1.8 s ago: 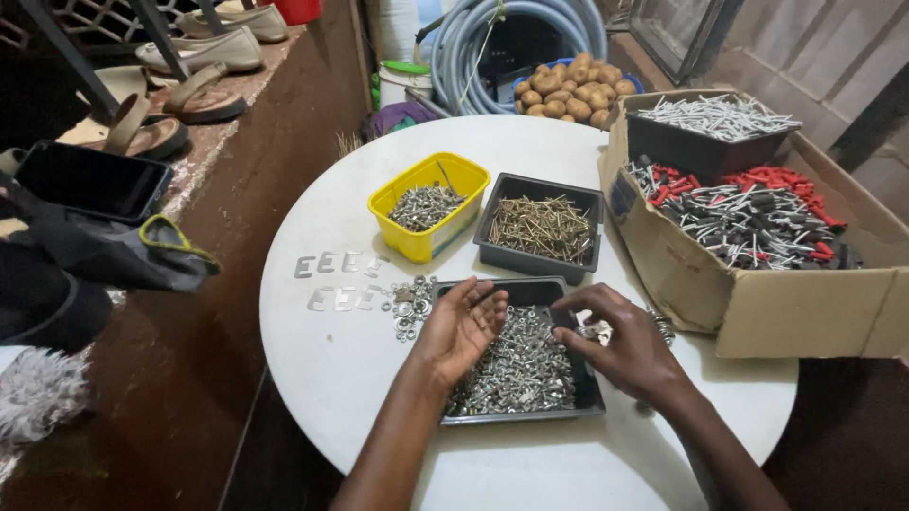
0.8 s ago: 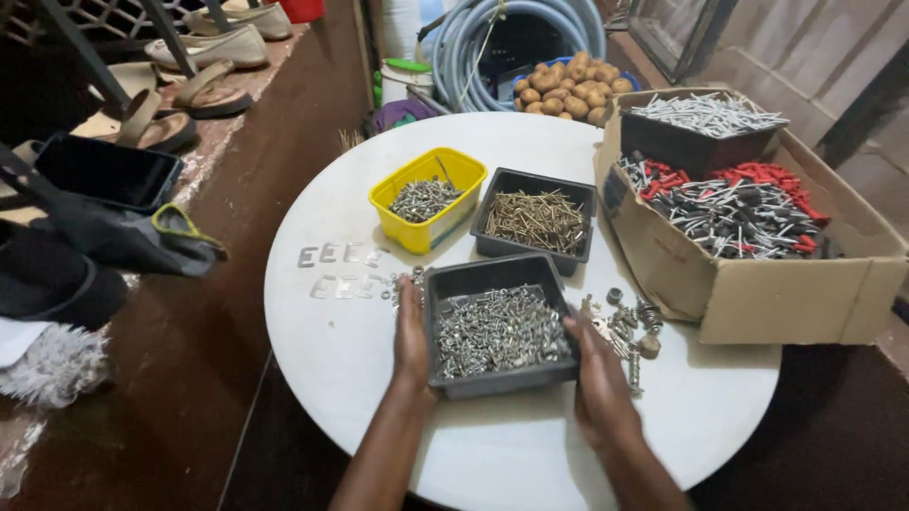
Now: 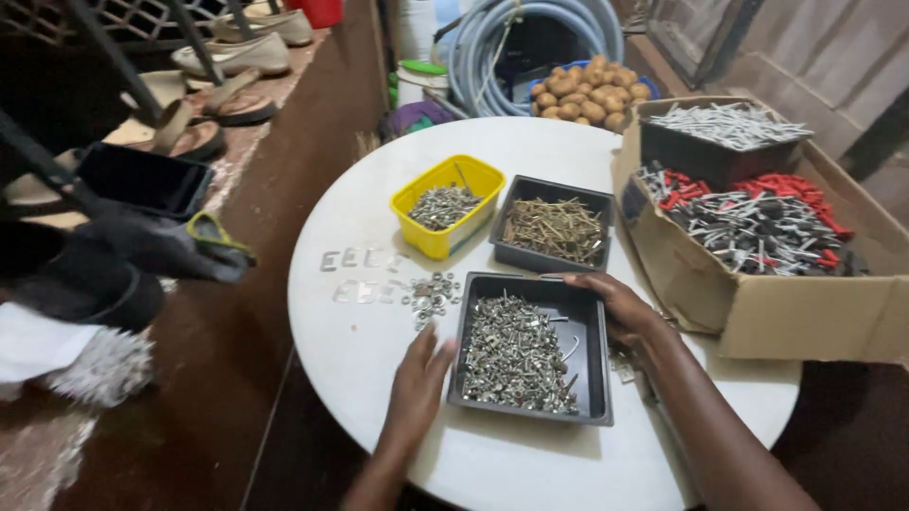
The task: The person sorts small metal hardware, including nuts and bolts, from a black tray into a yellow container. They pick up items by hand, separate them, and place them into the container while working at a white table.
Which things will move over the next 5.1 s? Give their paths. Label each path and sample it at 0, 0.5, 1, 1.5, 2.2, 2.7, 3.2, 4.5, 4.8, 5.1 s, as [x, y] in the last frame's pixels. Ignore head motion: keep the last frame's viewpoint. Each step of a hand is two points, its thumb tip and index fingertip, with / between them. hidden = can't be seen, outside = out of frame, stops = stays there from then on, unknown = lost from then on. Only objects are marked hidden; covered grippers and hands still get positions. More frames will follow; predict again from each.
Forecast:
thin white nail: hidden hidden hidden [502, 277] [506, 294] [501, 298] [501, 297] [746, 224] hidden hidden
left hand: [451, 345]/[433, 321] [469, 339]/[461, 304] [486, 318]/[481, 275] [481, 303]/[485, 276] [503, 303]/[510, 290] [498, 303]/[504, 297] [500, 301]/[505, 300] [470, 322]/[469, 311] [486, 347]/[483, 343] [459, 313]/[464, 301]
right hand: [573, 279]/[552, 277] [568, 348]/[561, 335] [548, 342]/[551, 342] [547, 341]/[554, 338] [568, 359]/[575, 362] [560, 361]/[569, 354] [566, 345]/[572, 335] [740, 227]/[755, 215] [613, 270]/[617, 251] [511, 342]/[508, 332]

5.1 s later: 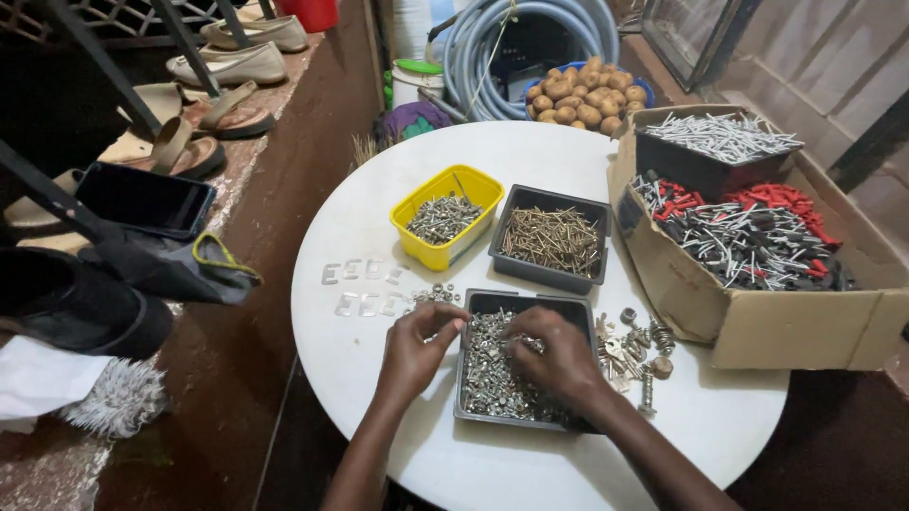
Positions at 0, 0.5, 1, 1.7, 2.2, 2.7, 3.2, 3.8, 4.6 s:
left hand: [460, 325]/[466, 313] [445, 323]/[458, 315] [438, 308]/[445, 297] [512, 152]/[518, 188] [475, 308]/[484, 294] [484, 298]/[492, 293] [490, 332]/[503, 287] [490, 313]/[493, 306] [470, 288]/[479, 283]
right hand: [512, 351]/[509, 341] [526, 385]/[520, 368] [551, 363]/[557, 353] [545, 353]/[543, 342] [533, 330]/[530, 321] [519, 294]/[519, 291] [516, 343]/[516, 331] [526, 341]/[528, 334] [521, 337]/[528, 332]

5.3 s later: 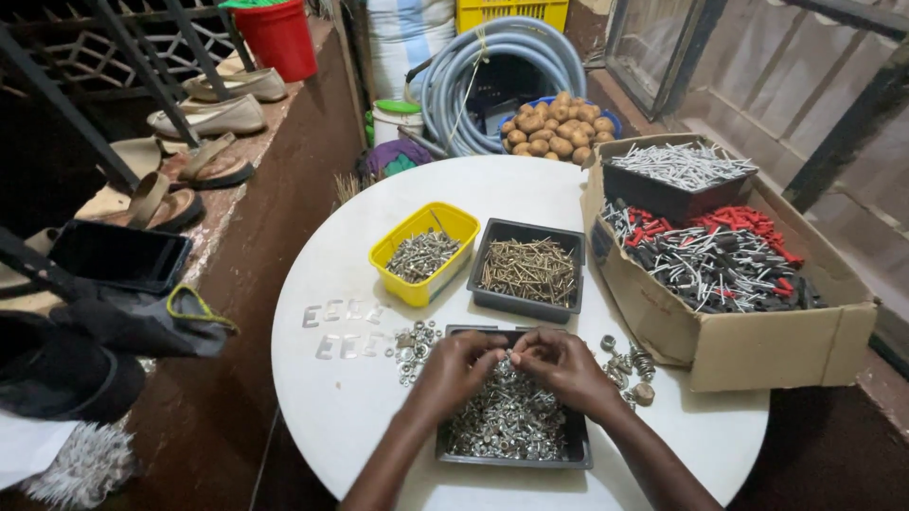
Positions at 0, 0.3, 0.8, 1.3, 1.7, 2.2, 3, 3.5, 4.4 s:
small silver bolt: [507, 353] [502, 381] [504, 389] [500, 381] [495, 379] [491, 371] [483, 369] [487, 371] [488, 375]
small silver nut: [511, 355] [506, 381] hidden hidden hidden hidden hidden hidden hidden
left hand: [501, 355]/[507, 345] [497, 382]/[498, 375] [491, 395]/[496, 391] [500, 392]/[492, 394] [495, 385]/[493, 391] [490, 368]/[486, 391] [484, 370]/[482, 383] stops
right hand: [515, 363]/[514, 353] [511, 375]/[505, 383] [509, 386]/[501, 396] [504, 378]/[499, 399] [505, 377]/[500, 395] [496, 376]/[492, 387] [491, 375]/[484, 395] [498, 377]/[490, 381] [501, 375]/[489, 381]

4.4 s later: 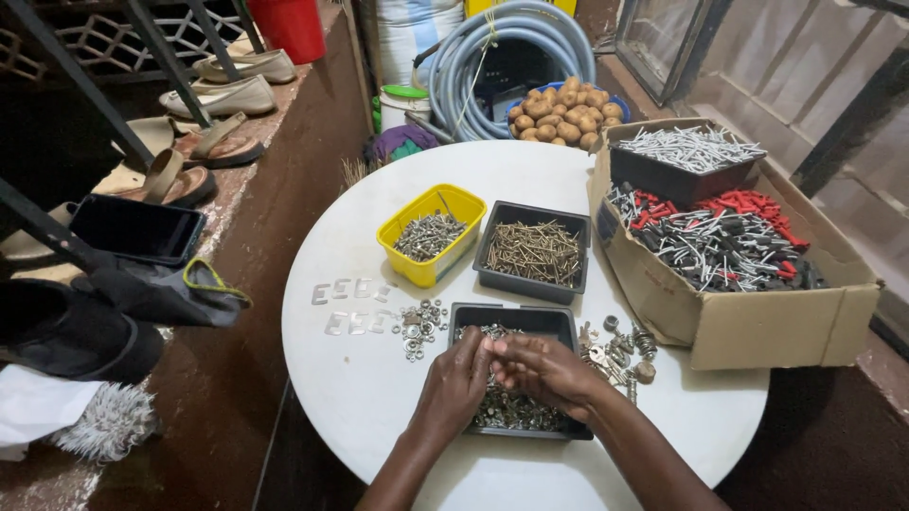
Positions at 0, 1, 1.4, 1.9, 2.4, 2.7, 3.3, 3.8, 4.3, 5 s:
right hand: [503, 348]/[491, 354] [500, 342]/[485, 355] [500, 349]/[489, 361] [504, 344]/[490, 347] [502, 355]/[491, 361] [493, 366]/[490, 366] [497, 355]/[490, 376] [502, 342]/[487, 366] [496, 361]/[484, 367] [494, 358]/[486, 379]

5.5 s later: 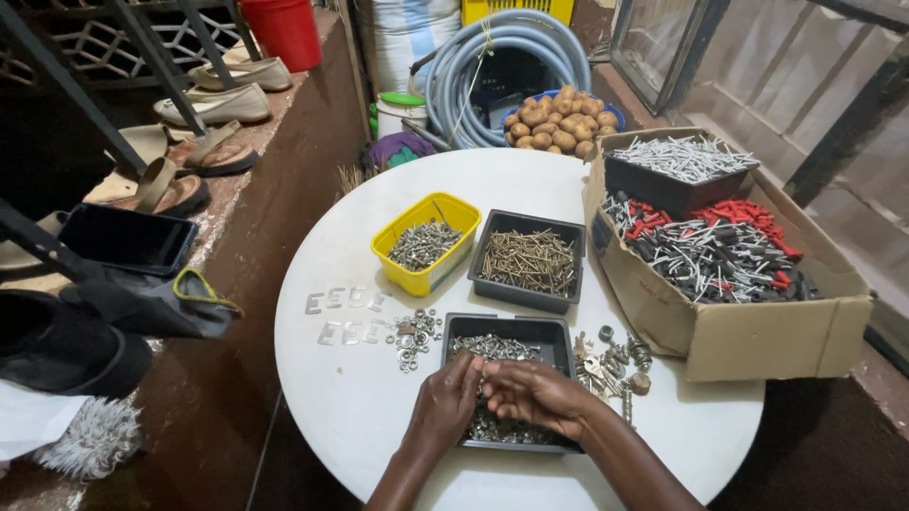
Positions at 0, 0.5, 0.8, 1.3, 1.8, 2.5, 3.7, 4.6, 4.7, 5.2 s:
right hand: [492, 369]/[477, 376] [492, 352]/[483, 395] [491, 362]/[483, 384] [490, 359]/[482, 376] [487, 369]/[478, 383] [490, 367]/[482, 389] [485, 371]/[480, 388] [490, 376]/[487, 370] stops

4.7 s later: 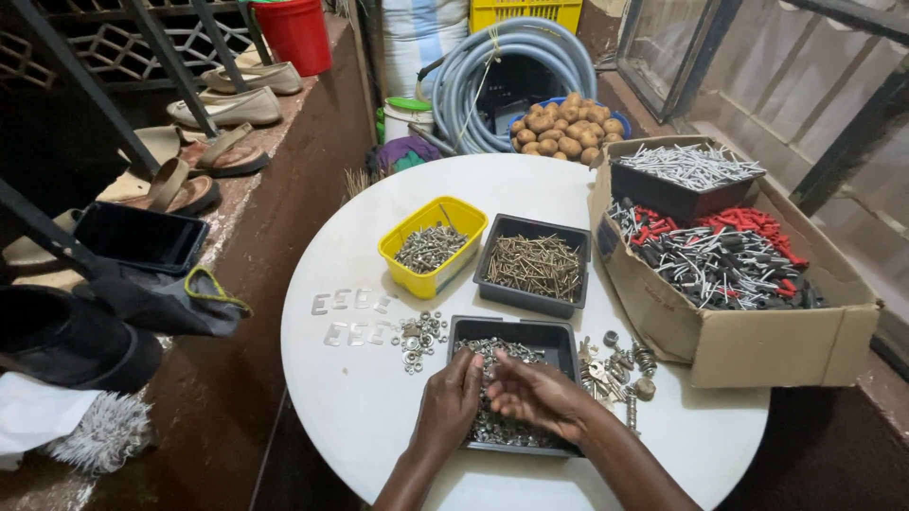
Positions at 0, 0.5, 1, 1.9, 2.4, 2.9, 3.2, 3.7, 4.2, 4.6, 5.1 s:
small silver bolt: [483, 365] [482, 366] [399, 347] [420, 248] hidden hidden hidden hidden hidden hidden hidden
small silver nut: [488, 375] [488, 372] [435, 327] hidden hidden hidden hidden hidden hidden hidden hidden
left hand: [480, 363]/[479, 376] [480, 364]/[477, 377] [398, 345]/[395, 342] [425, 257]/[424, 245] [483, 350]/[491, 338] [477, 354]/[491, 339] [473, 354]/[490, 337] [508, 370]/[514, 340] [481, 347]/[492, 332] [479, 349]/[493, 340] [486, 354]/[495, 343]
right hand: [501, 355]/[489, 378] [498, 372]/[488, 372] [454, 326]/[437, 325] [538, 345]/[537, 337] [516, 361]/[513, 347] [530, 353]/[517, 348] [500, 387]/[508, 380] [510, 355]/[513, 361] [504, 388]/[502, 367] [502, 385]/[506, 368] [512, 383]/[513, 371]

